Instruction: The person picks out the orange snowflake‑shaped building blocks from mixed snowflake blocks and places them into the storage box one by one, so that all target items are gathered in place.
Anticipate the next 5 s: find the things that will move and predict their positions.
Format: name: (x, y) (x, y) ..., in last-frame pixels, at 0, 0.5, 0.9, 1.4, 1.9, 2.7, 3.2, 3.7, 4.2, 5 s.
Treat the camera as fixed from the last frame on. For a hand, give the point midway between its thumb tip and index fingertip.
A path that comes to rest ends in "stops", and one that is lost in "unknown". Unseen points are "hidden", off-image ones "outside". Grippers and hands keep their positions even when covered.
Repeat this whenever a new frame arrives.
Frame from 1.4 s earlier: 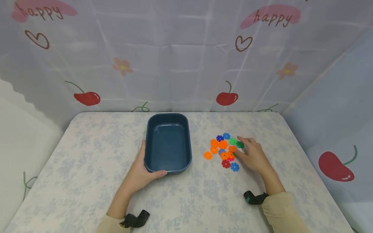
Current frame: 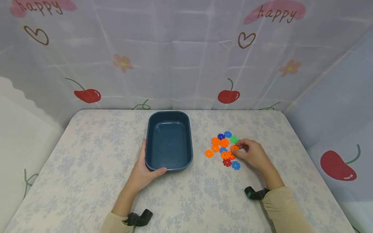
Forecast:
orange snowflake block: (234, 148) (235, 147) (234, 148) (232, 137) (214, 124) (178, 114) (162, 118) (162, 124) (163, 127) (162, 128)
right hand: (235, 150) (236, 148) (235, 148) (232, 138) (214, 124) (178, 115) (162, 119) (162, 126) (164, 127) (162, 125)

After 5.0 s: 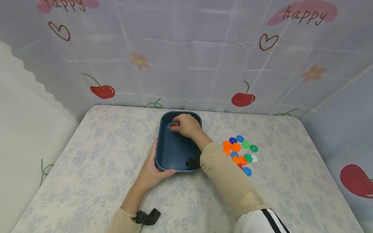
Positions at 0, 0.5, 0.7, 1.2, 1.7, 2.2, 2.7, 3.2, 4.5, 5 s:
orange snowflake block: (236, 148) (236, 148) (236, 148) (236, 148) (236, 146) (236, 147) (234, 150) (235, 148) (195, 134) (180, 135)
right hand: (173, 125) (187, 115) (204, 114) (227, 136) (228, 145) (228, 147) (227, 151) (228, 149) (195, 136) (180, 138)

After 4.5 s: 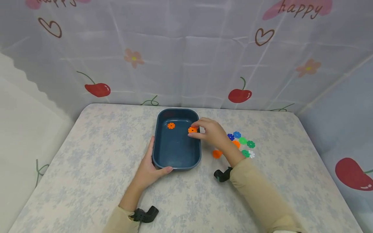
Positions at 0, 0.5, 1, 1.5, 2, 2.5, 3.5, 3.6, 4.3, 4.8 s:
orange snowflake block: (192, 131) (177, 133) (171, 133) (167, 135) stops
right hand: (192, 133) (177, 135) (171, 135) (166, 138) (165, 139) (169, 134) (215, 153) (216, 154) (217, 157) (218, 157)

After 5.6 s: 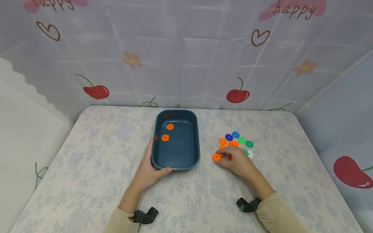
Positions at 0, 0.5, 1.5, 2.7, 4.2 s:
orange snowflake block: (217, 157) (214, 146) (184, 129) (175, 133) (174, 134)
right hand: (217, 158) (216, 148) (184, 131) (175, 134) (230, 134)

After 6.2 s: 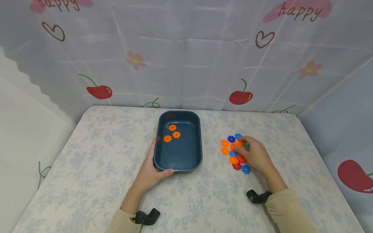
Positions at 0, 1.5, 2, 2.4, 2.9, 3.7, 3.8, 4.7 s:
orange snowflake block: (238, 144) (176, 144) (174, 145) (173, 145) stops
right hand: (238, 145) (176, 147) (174, 149) (172, 148) (170, 148) (186, 137) (195, 137) (242, 158)

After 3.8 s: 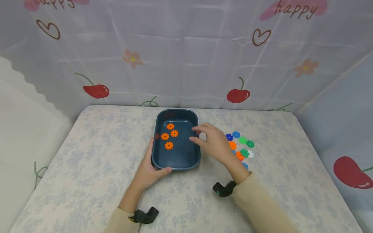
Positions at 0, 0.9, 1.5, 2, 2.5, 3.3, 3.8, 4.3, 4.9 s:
orange snowflake block: (240, 155) (239, 156) (241, 155) (238, 152) (230, 146) (190, 140) (169, 148) (163, 153) (163, 154)
right hand: (193, 135) (239, 156) (240, 158) (238, 154) (230, 146) (189, 142) (168, 151) (162, 156) (161, 157)

